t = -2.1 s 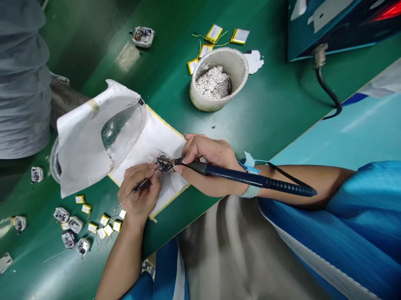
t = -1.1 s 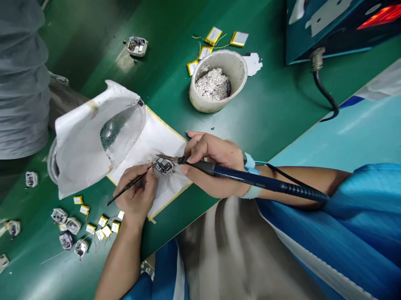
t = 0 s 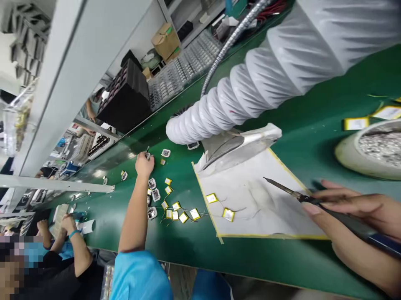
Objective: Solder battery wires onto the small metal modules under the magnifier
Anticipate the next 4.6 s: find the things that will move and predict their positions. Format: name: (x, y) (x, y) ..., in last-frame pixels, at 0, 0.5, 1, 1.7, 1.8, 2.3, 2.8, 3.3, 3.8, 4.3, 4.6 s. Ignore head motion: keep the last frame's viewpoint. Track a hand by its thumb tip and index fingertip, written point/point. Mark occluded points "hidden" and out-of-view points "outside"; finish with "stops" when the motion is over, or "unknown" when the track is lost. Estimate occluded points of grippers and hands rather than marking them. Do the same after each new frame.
blue-handled soldering iron: hidden outside hidden (357, 232) (378, 237) outside (398, 254) outside outside outside outside
black tweezers: (148, 152) (201, 191) (216, 194) (242, 201) (242, 199) (241, 200) (242, 200) (266, 250) (199, 189) (227, 185) (223, 189)
small metal module: hidden (193, 196) (253, 188) (264, 190) stops
thin solder wire: hidden hidden hidden (220, 199) (220, 197) (224, 194) (221, 195) (300, 225) (300, 225) hidden hidden
small yellow-edged battery: (212, 198) (212, 198) (212, 198) (212, 198) (212, 198) (212, 198) (212, 198) (212, 198) (213, 192) (254, 190) hidden
left hand: (153, 156)/(150, 153) (202, 190)/(201, 180) (269, 216)/(264, 198) (242, 195)/(252, 192) (242, 194)/(252, 191) (245, 195)/(250, 191) (244, 195)/(251, 192) (259, 227)/(262, 223) (218, 193)/(211, 189) (238, 186)/(243, 177) (244, 188)/(241, 185)

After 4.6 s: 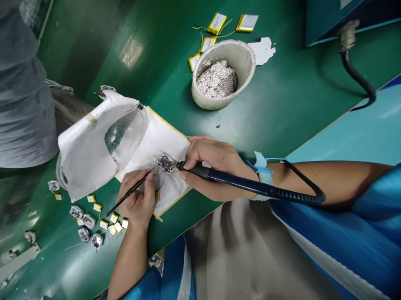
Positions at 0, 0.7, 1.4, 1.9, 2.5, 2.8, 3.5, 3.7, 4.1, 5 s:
left hand: (149, 175)/(145, 174) (153, 169)/(147, 168) (149, 174)/(144, 173) (154, 176)/(152, 177) (156, 177)/(153, 177) (154, 173)/(151, 174) (156, 171)/(153, 170) (154, 170)/(151, 170) (155, 170)/(152, 170) (150, 171)/(146, 172)

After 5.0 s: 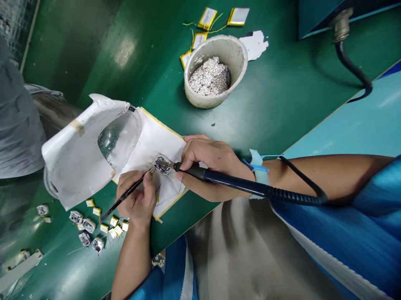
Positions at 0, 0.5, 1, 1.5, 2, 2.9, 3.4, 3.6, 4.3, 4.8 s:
blue-handled soldering iron: (229, 181) (225, 182) (228, 182) (240, 178) (211, 173) (242, 173) (388, 151) (294, 153) (222, 180) (222, 181)
black tweezers: (127, 194) (130, 189) (130, 189) hidden hidden (158, 159) (170, 206) (172, 209) (148, 189) (148, 188)
small metal module: (163, 164) (163, 164) (163, 164) (160, 173) (57, 197) stops
small metal module: hidden (55, 199) (55, 199) hidden hidden (157, 171) (162, 165) stops
small yellow-edged battery: hidden hidden hidden hidden (61, 196) (46, 199) stops
left hand: (146, 173)/(142, 175) (150, 170)/(147, 170) (150, 170)/(147, 170) (166, 179)/(157, 167) (77, 196)/(65, 189) (163, 174)/(151, 164) (175, 198)/(169, 188) (164, 203)/(167, 195) (149, 180)/(150, 176) (150, 179)/(150, 176)
right hand: (178, 170)/(189, 173) (178, 170)/(187, 174) (177, 170)/(188, 173) (184, 167)/(196, 167) (174, 172)/(192, 163) (184, 164)/(197, 163) (286, 130)/(315, 123) (224, 140)/(238, 133) (172, 173)/(184, 174) (172, 173)/(183, 176)

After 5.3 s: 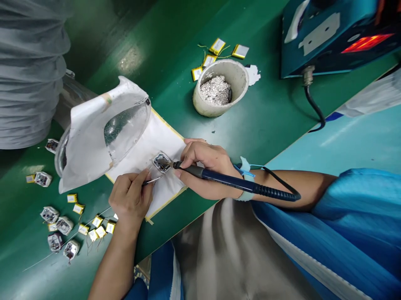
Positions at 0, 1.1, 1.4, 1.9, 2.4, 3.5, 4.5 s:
blue-handled soldering iron: (223, 178) (231, 175) (231, 174) (230, 175) (229, 177) (228, 177) (222, 180)
black tweezers: (145, 183) (128, 192) (123, 182) (119, 181) (120, 182) (126, 179) (124, 179)
thin solder wire: (107, 210) (171, 213) stops
left hand: (145, 176)/(148, 171) (135, 186)/(142, 174) (139, 172)/(136, 163) (143, 166)/(135, 164) (142, 167)/(135, 166) (149, 166)/(145, 164) (149, 165)/(144, 163)
right hand: (175, 168)/(187, 171) (184, 165)/(195, 165) (178, 165)/(193, 166) (180, 165)/(192, 167) (181, 166)/(192, 168) (181, 167)/(192, 169) (178, 169)/(188, 170)

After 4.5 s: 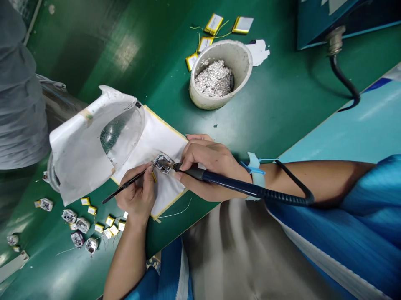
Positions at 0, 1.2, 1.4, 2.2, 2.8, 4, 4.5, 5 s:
blue-handled soldering iron: (224, 181) (232, 177) (231, 178) (235, 178) (240, 182) (238, 176) (304, 188) (260, 181)
black tweezers: (127, 183) (122, 185) (127, 185) (127, 183) hidden (146, 162) (159, 175) (144, 197)
small metal module: (164, 163) (164, 163) (164, 163) (164, 163) (132, 203) (37, 200) stops
small metal module: (46, 176) (46, 176) (46, 176) (46, 176) (46, 176) (150, 170) (163, 165) (163, 163)
thin solder wire: (178, 212) (178, 212) (178, 212) (178, 212) (178, 212) (178, 212) (148, 221) (111, 231)
left hand: (150, 168)/(146, 166) (145, 168)/(138, 168) (150, 169)/(145, 168) (149, 170)/(143, 166) (141, 199)/(130, 188) (158, 170)/(141, 165) (167, 178)/(160, 177) (151, 191)/(154, 186)
right hand: (177, 172)/(187, 172) (179, 168)/(191, 169) (179, 168)/(191, 170) (179, 166)/(193, 169) (183, 170)/(197, 169) (183, 166)/(197, 166) (220, 169)/(241, 166) (194, 173)/(208, 165)

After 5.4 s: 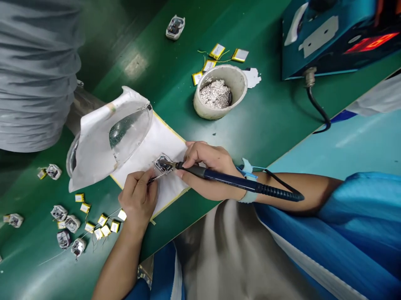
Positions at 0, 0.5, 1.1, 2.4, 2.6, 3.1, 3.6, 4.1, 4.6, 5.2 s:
blue-handled soldering iron: (226, 178) (223, 179) (222, 181) (236, 185) (236, 183) (231, 177) (228, 178) (228, 179) (224, 181) (228, 180)
black tweezers: (150, 181) (150, 180) (150, 180) (103, 200) (128, 181) (123, 187) (130, 188) (128, 181) (133, 181) (128, 183)
thin solder wire: (114, 211) (115, 211) (115, 211) (162, 196) stops
small yellow-edged battery: (122, 215) (122, 215) (122, 215) (117, 201) (144, 179) (147, 175) hidden hidden hidden hidden
left hand: (150, 177)/(154, 169) (149, 175)/(152, 168) (150, 175)/(153, 168) (114, 198)/(108, 196) (140, 178)/(137, 180) (136, 180)/(136, 169) (152, 177)/(143, 177) (147, 169)/(139, 170) (152, 170)/(145, 170) (149, 171)/(140, 172)

